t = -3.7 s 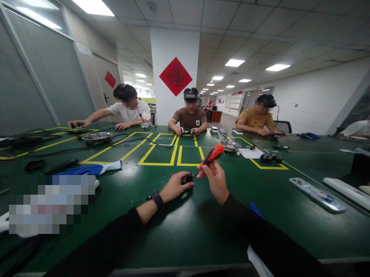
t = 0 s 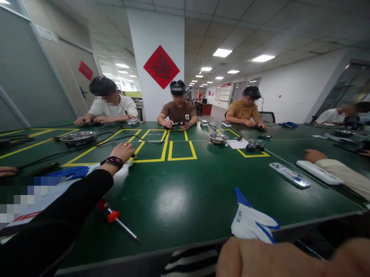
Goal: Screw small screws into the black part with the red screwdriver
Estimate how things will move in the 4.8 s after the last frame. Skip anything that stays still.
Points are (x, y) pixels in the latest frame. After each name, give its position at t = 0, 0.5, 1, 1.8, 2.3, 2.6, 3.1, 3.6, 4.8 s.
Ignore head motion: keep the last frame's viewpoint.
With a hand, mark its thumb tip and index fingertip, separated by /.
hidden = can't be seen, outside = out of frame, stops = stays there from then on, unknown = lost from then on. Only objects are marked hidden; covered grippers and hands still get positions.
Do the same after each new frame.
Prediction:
red and black screwdriver: (112, 216) (112, 216) (112, 216) (112, 216) (112, 216) (112, 216) (112, 216) hidden (208, 156)
small black plastic part: hidden hidden (134, 155) (178, 171) (163, 162) (133, 156) (142, 148) (156, 136) (183, 182)
left hand: (132, 152)/(133, 153) (130, 153)/(131, 155) (136, 159)/(133, 157) (177, 175)/(179, 171) (162, 167)/(163, 163) (135, 158)/(134, 155) (139, 151)/(133, 155) (157, 141)/(158, 138) (148, 155)/(133, 150)

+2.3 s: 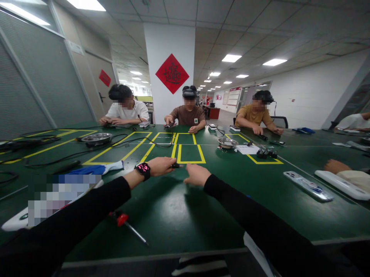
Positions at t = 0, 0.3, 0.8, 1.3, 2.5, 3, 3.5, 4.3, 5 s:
red and black screwdriver: (121, 219) (121, 219) (121, 219) hidden (218, 161) (215, 161) (214, 163) (214, 164) (204, 170)
small black plastic part: (175, 165) (146, 158) (155, 151) (170, 141) (195, 186) stops
left hand: (173, 170)/(173, 166) (147, 160)/(146, 157) (150, 153)/(145, 157) (169, 145)/(170, 142) (159, 157)/(145, 153) (152, 152)/(144, 151) (166, 164)/(165, 159) (177, 172)/(179, 166) (176, 165)/(180, 169)
right hand: (184, 185)/(186, 176) (169, 229)/(173, 211) (132, 239)/(147, 222) (139, 213)/(147, 211) (211, 161)/(212, 160) (210, 161)/(210, 159) (210, 162)/(210, 160) (210, 163)/(209, 162) (200, 178)/(200, 171)

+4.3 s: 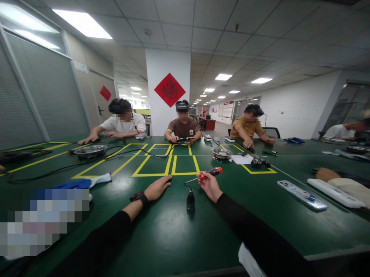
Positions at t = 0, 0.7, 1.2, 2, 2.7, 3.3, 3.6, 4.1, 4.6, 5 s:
red and black screwdriver: (207, 175) (197, 180) (190, 195) (204, 176) (203, 177) (203, 177) (203, 177) stops
left hand: (171, 184)/(173, 177) (169, 177)/(174, 180) (174, 178)/(177, 179) (172, 175)/(177, 179) (165, 170)/(168, 172) (175, 184)/(178, 185) (176, 191)/(179, 185) (175, 188)/(176, 188) (172, 178)/(177, 180) (169, 176)/(175, 175)
right hand: (204, 173)/(202, 173) (193, 188)/(192, 182) (184, 208)/(184, 192) (197, 174)/(198, 175) (197, 175)/(197, 175) (197, 176)/(197, 176) stops

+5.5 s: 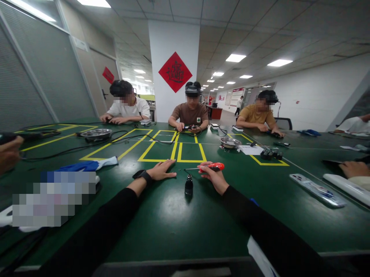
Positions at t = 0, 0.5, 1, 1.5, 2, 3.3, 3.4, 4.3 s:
red and black screwdriver: (209, 168) (207, 168) (208, 168) (204, 169) (205, 169) (195, 182) stops
small black plastic part: (189, 186) (189, 186) (189, 186) (189, 186) (189, 186) (189, 186) (189, 186) (187, 178)
left hand: (177, 175)/(177, 161) (187, 174)/(184, 160) (178, 164)/(177, 163) (180, 168)/(177, 163) (178, 169)/(181, 166) (180, 162)/(181, 168) (178, 161)/(180, 169) (182, 164)/(184, 167)
right hand: (202, 167)/(202, 166) (201, 166)/(200, 166) (201, 168)/(201, 165) (198, 170)/(198, 167) (200, 170)/(199, 167) (193, 178)/(188, 180) (196, 175)/(190, 176) (189, 176)/(189, 166)

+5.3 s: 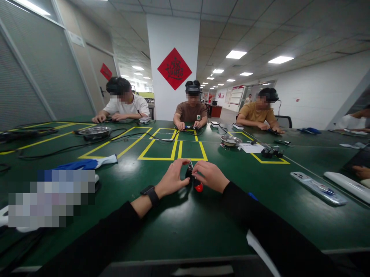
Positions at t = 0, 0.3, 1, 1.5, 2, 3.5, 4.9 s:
red and black screwdriver: (197, 181) (197, 182) (196, 179) (198, 185) (192, 170) (210, 155) (204, 152)
left hand: (190, 178)/(191, 163) (191, 181)/(193, 168) (192, 179)/(192, 170) (191, 175)/(193, 164) (192, 179)/(194, 167) (192, 176)/(192, 173) (193, 175)/(192, 174)
right hand: (194, 175)/(193, 175) (192, 178)/(193, 177) (199, 170)/(197, 170) (201, 178)/(197, 177) (200, 168)/(197, 164) (201, 164)/(202, 157) (203, 160)/(200, 155)

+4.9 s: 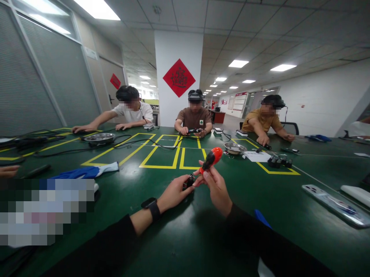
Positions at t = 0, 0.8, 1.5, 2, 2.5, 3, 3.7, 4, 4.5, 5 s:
red and black screwdriver: (207, 163) (210, 164) (212, 166) (212, 166) (213, 167) (211, 167) (221, 174) (215, 166) (218, 174) (219, 171)
right hand: (205, 172)/(202, 166) (206, 171)/(205, 165) (207, 172)/(205, 163) (208, 173)/(205, 164) (206, 173)/(207, 167) (205, 173)/(208, 167) (205, 173)/(212, 169) (209, 171)/(208, 164) (206, 174)/(209, 161) (206, 173)/(211, 168)

